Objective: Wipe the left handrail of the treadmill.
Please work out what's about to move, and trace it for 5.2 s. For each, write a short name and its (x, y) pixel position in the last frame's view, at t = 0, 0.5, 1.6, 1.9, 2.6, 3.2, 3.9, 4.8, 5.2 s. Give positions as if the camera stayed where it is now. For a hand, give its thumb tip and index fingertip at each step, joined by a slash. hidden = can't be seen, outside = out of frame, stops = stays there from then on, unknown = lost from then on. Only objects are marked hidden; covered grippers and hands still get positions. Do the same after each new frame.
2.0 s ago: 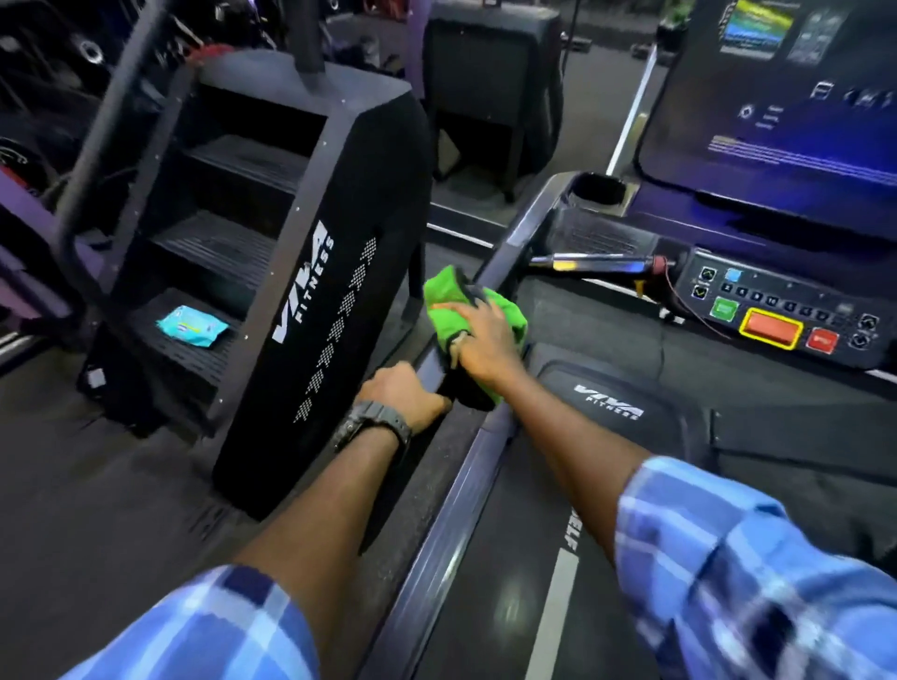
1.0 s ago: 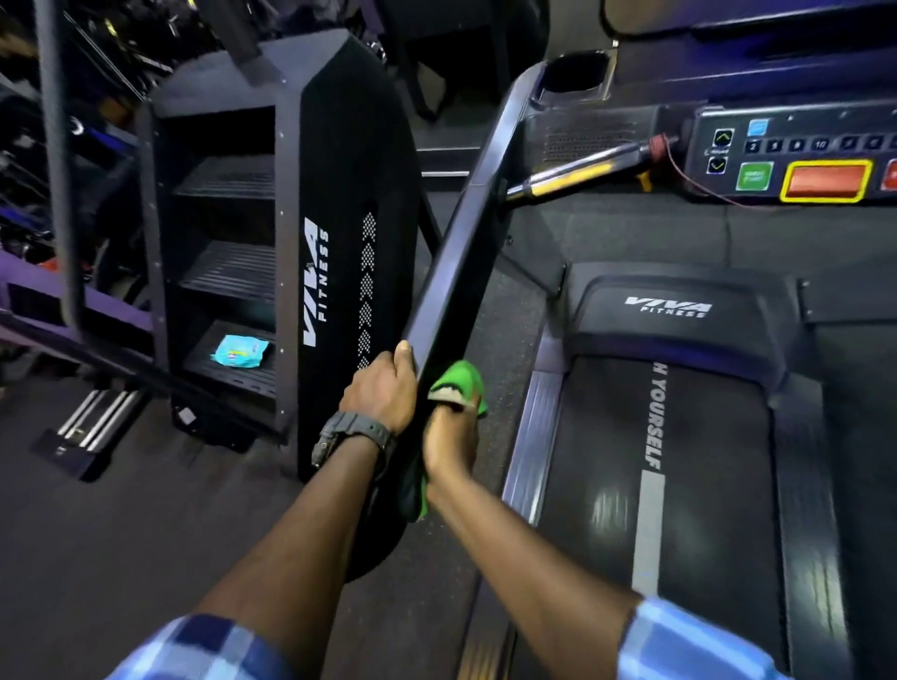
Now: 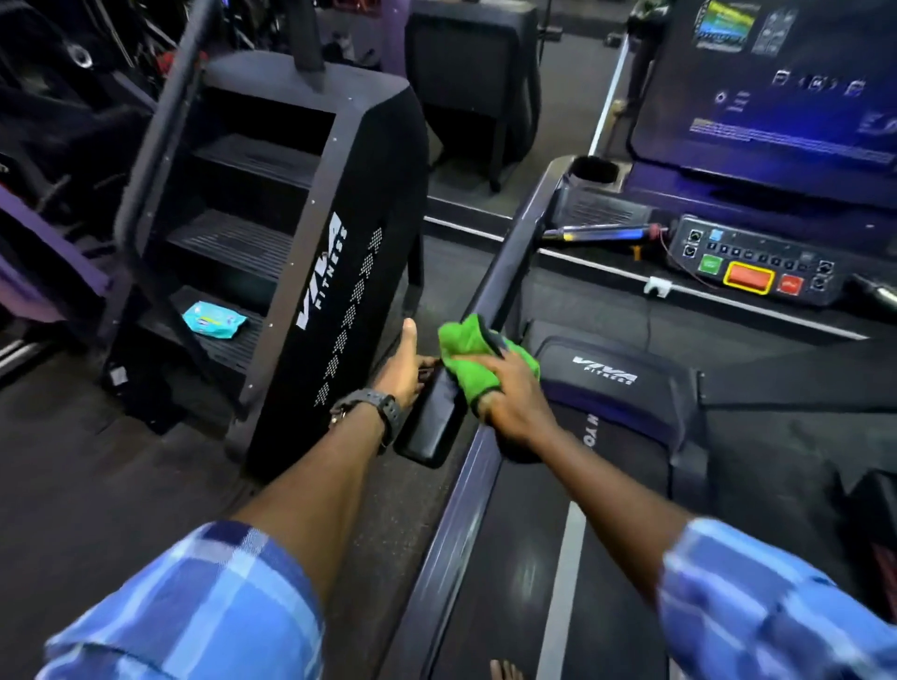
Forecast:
green and black cloth: (485, 366) (464, 369) (427, 463) (460, 437) (423, 447) (436, 423) (441, 391) (466, 332) (471, 340)
left hand: (407, 324)/(445, 370) (401, 312)/(449, 366) (451, 393)/(470, 368) (448, 393)/(472, 373) (448, 384)/(473, 378) (454, 331)/(484, 325) (442, 304)/(484, 310) (475, 277)/(509, 283) (482, 260)/(522, 269)
right hand: (469, 385)/(451, 361) (439, 392)/(428, 367) (466, 432)/(439, 419) (438, 441)/(487, 421) (378, 469)/(382, 439) (393, 412)/(413, 390) (390, 425)/(401, 410) (432, 327)/(446, 327) (432, 355)/(440, 346)

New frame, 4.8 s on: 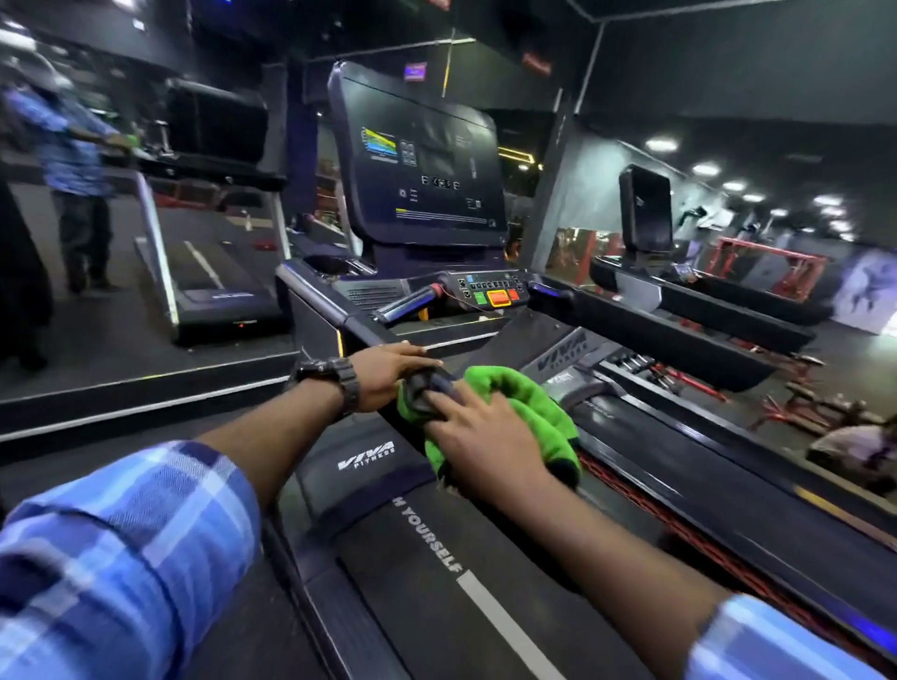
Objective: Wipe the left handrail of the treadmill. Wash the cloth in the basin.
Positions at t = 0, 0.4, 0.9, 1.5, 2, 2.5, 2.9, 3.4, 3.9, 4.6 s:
green and black cloth: (498, 416) (488, 427) (440, 419) (397, 370) (417, 380) (536, 469) (637, 558) outside hidden hidden
left hand: (399, 378)/(436, 362) (404, 352)/(419, 349) (384, 327)/(395, 337) (369, 289)/(379, 316) (394, 300)/(378, 323) (495, 381)/(467, 404) (617, 473)/(595, 472) outside/(867, 583) outside unknown
right hand: (446, 448)/(442, 442) (441, 492)/(441, 474) (395, 474)/(400, 463) (355, 392)/(358, 391) (371, 402)/(376, 407) (477, 488)/(467, 485) (570, 582)/(558, 575) outside unknown

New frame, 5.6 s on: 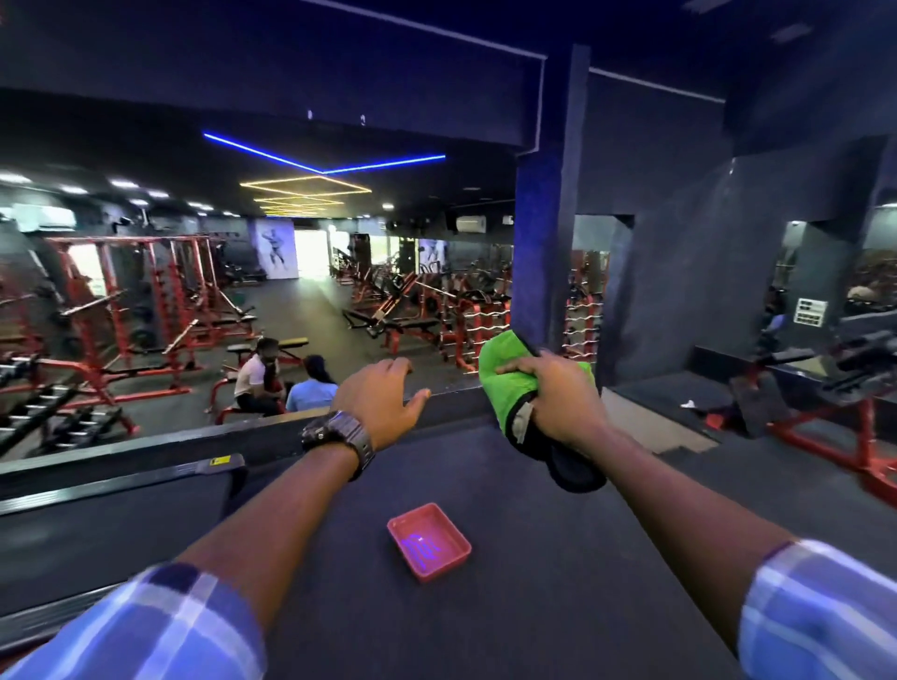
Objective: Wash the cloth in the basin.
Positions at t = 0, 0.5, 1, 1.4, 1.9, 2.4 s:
green and black cloth: (535, 400) (515, 350) (488, 359) (472, 404) (452, 473) (438, 536)
left hand: (428, 386)/(408, 369) (459, 334)/(443, 328) (447, 348)/(434, 346) (437, 384)/(425, 384) (426, 456)/(417, 462) (431, 535)/(423, 532)
right hand: (528, 396)/(496, 373) (511, 349)/(492, 334) (488, 359)/(472, 349) (470, 404)/(458, 399) (452, 473)/(441, 470) (440, 549)/(429, 537)

